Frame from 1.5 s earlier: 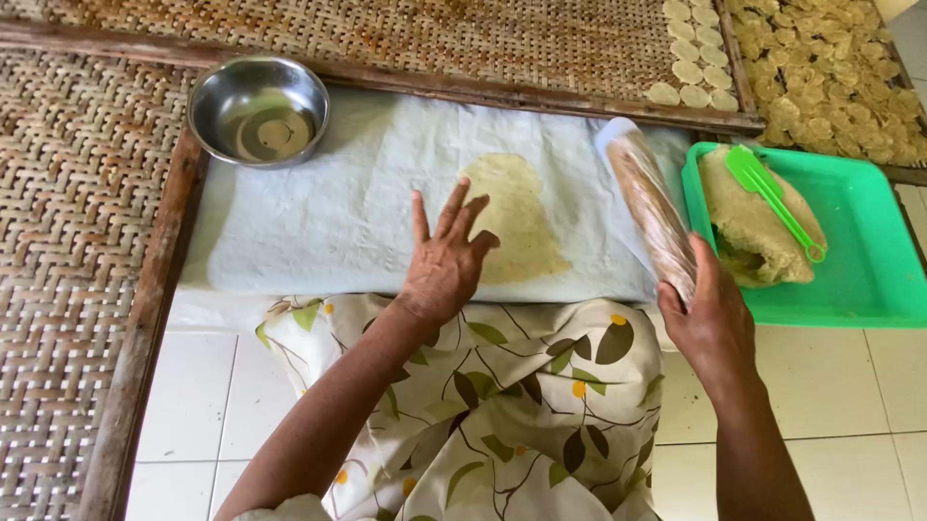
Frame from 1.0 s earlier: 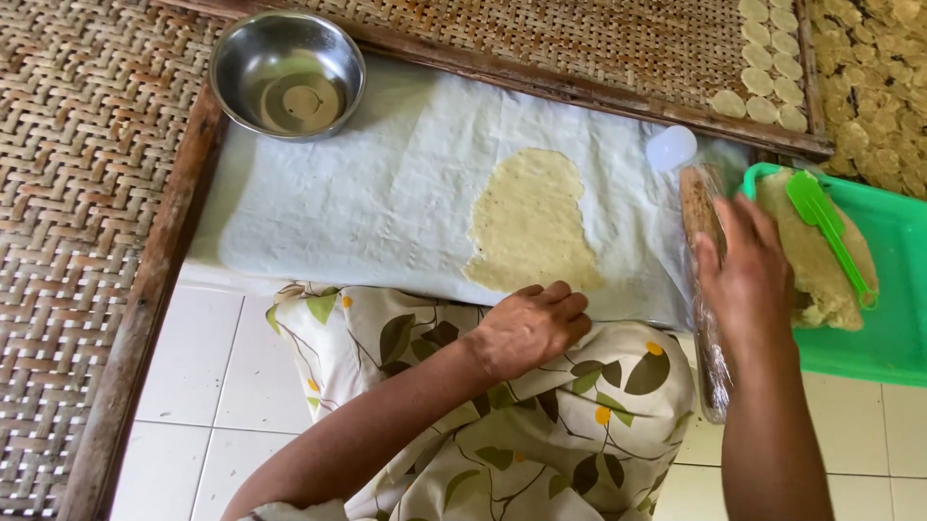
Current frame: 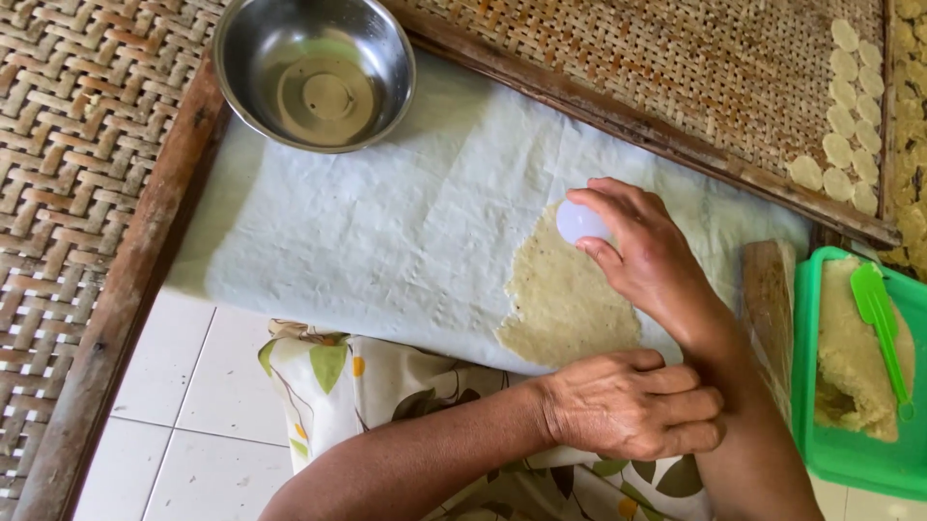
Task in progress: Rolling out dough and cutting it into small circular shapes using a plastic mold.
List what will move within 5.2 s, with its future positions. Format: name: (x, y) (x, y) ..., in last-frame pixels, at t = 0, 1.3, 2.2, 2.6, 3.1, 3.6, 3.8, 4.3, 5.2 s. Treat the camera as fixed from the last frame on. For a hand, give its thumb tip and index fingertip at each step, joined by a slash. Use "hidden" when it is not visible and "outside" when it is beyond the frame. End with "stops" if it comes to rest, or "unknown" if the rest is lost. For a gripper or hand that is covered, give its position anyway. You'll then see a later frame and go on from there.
small round white plastic mold: (582, 221) (569, 221) (664, 217) (632, 234) (620, 232) (621, 236) (618, 240) (623, 242) (607, 249)
left hand: (681, 430)/(702, 426) (690, 432)/(720, 431) (693, 433)/(722, 432) (697, 428)/(719, 425) (694, 429)/(720, 427) (695, 442)/(726, 439) (700, 440)/(726, 440) (703, 442)/(721, 443) (701, 467)/(734, 466)
right hand: (580, 243)/(577, 194) (574, 239)/(561, 201) (655, 233)/(664, 183) (633, 253)/(628, 207) (620, 250)/(617, 203) (622, 248)/(617, 204) (625, 250)/(619, 209) (627, 255)/(621, 208) (613, 271)/(609, 219)

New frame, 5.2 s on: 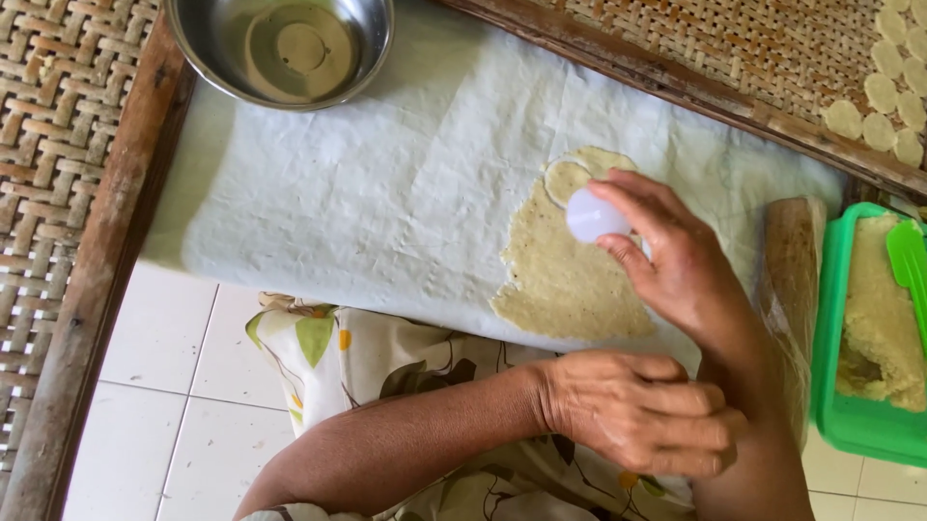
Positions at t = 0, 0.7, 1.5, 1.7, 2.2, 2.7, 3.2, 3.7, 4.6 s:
small round white plastic mold: (595, 214) (531, 233) (530, 232) (530, 236) (576, 224) (609, 249) (594, 242) (589, 255) (617, 263)
left hand: (682, 442)/(715, 442) (673, 458)/(709, 454) (672, 453)/(713, 456) (671, 460)/(715, 461) (679, 457)/(718, 459) (679, 456)/(719, 457) (676, 449)/(707, 449) (681, 468)/(706, 471) (465, 342)/(492, 289)
right hand: (602, 239)/(598, 182) (538, 258)/(521, 212) (532, 259)/(519, 208) (537, 256)/(521, 205) (573, 257)/(571, 201) (609, 273)/(611, 219) (597, 264)/(593, 214) (593, 271)/(587, 224) (612, 280)/(617, 219)

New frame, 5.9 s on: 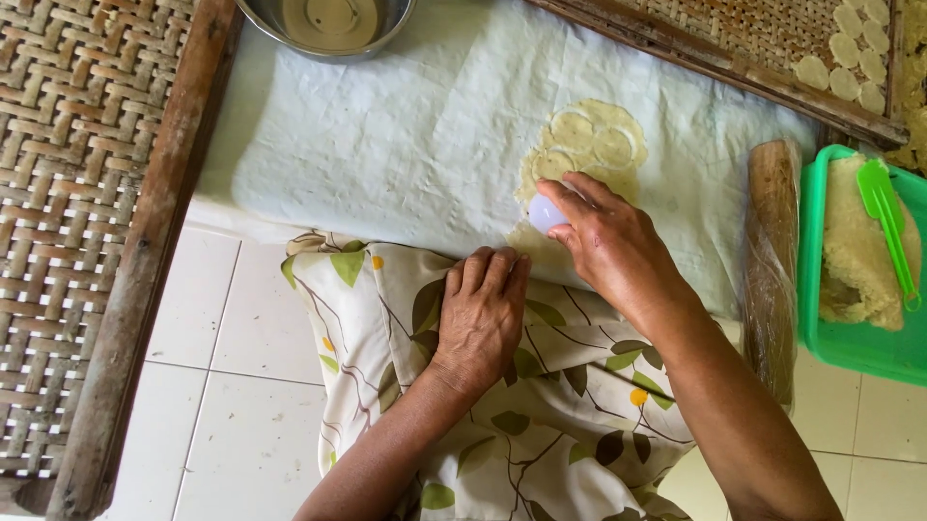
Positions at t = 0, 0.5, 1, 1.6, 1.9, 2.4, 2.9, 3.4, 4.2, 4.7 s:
small round white plastic mold: (549, 213) (550, 216) (634, 205) (594, 223) (594, 224) (594, 227) (632, 206) (715, 213) (691, 220) hidden
left hand: (519, 332)/(521, 253) (514, 313)/(519, 260) (511, 309)/(515, 251) (511, 313)/(516, 249) (514, 308)/(518, 247) (515, 313)/(520, 249) (515, 327)/(521, 250) (517, 305)/(530, 247) (518, 317)/(527, 258) (528, 268)/(564, 221)
right hand: (555, 234)/(544, 188) (552, 238)/(547, 188) (630, 229)/(640, 173) (596, 243)/(596, 192) (597, 237)/(593, 190) (598, 239)/(592, 190) (642, 225)/(647, 175) (723, 230)/(749, 179) (714, 235)/(705, 190) (627, 113)/(625, 112)

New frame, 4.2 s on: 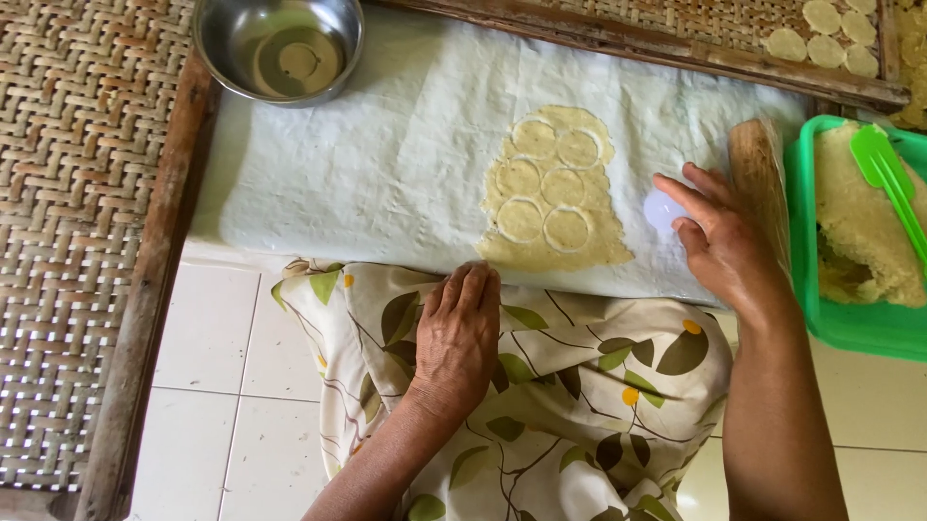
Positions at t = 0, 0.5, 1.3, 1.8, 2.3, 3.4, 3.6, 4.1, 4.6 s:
strip of dough trimmings: hidden hidden hidden hidden hidden (555, 119) (555, 121) (565, 117) (620, 148)
left hand: (488, 325)/(488, 268) (487, 278)/(513, 230) (474, 269)/(490, 229) (510, 140)/(486, 95) (607, 171)/(566, 112) (500, 93)/(510, 55) (501, 98)/(513, 61) stops
right hand: (677, 223)/(658, 181) (547, 124)/(546, 123) (392, 84)/(342, 56) (556, 144)/(532, 129) (628, 157)/(578, 128) (571, 122)/(554, 108) (559, 125)/(557, 110) (578, 107)/(568, 95) (646, 139)/(630, 134)

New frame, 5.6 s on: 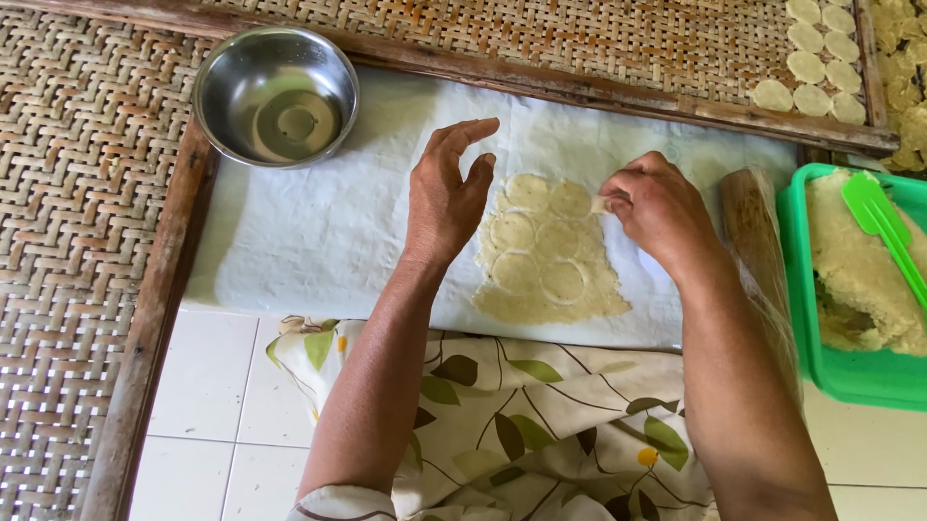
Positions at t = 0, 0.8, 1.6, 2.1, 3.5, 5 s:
strip of dough trimmings: (601, 207) (596, 234) (597, 258) (616, 288) (598, 295) (524, 306)
right hand: (611, 204)/(604, 187) (601, 228)/(597, 211) (608, 274)/(612, 251) (634, 305)/(625, 279) (613, 299)/(605, 276) (553, 324)/(541, 301)

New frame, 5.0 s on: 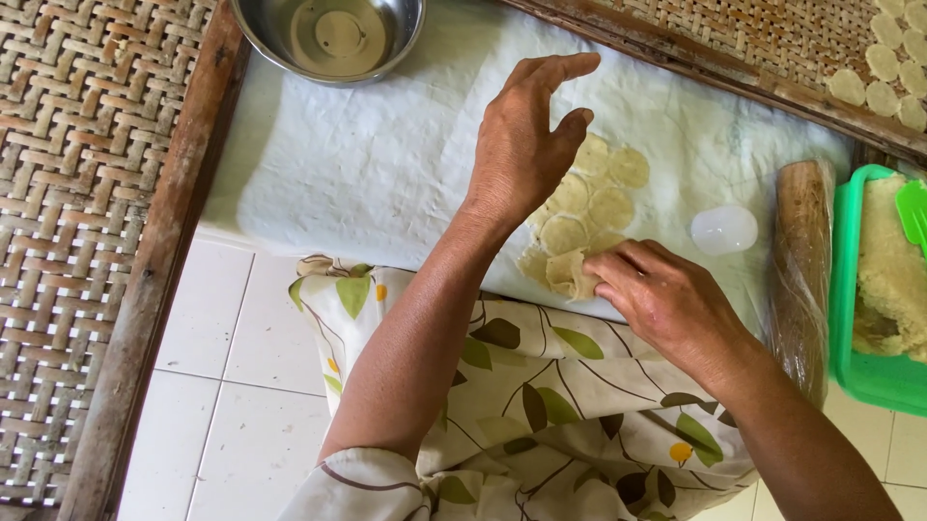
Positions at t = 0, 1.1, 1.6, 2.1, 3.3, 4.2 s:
strip of dough trimmings: (571, 274) (518, 171) (541, 76) (529, 57) (558, 67) hidden
cut dough round: (562, 234) hidden (521, 130) (533, 120) (545, 117) (613, 115)
left hand: (585, 115)/(589, 56) (504, 36)/outside (531, 23)/outside (532, 84)/(519, 83) (558, 57)/(570, 23) (499, 154)/(540, 79)
right hand: (598, 297)/(591, 271) (530, 156)/(517, 142) (559, 89)/(553, 51) (591, 63)/(543, 18) (601, 75)/(579, 52) (626, 107)/(609, 70)

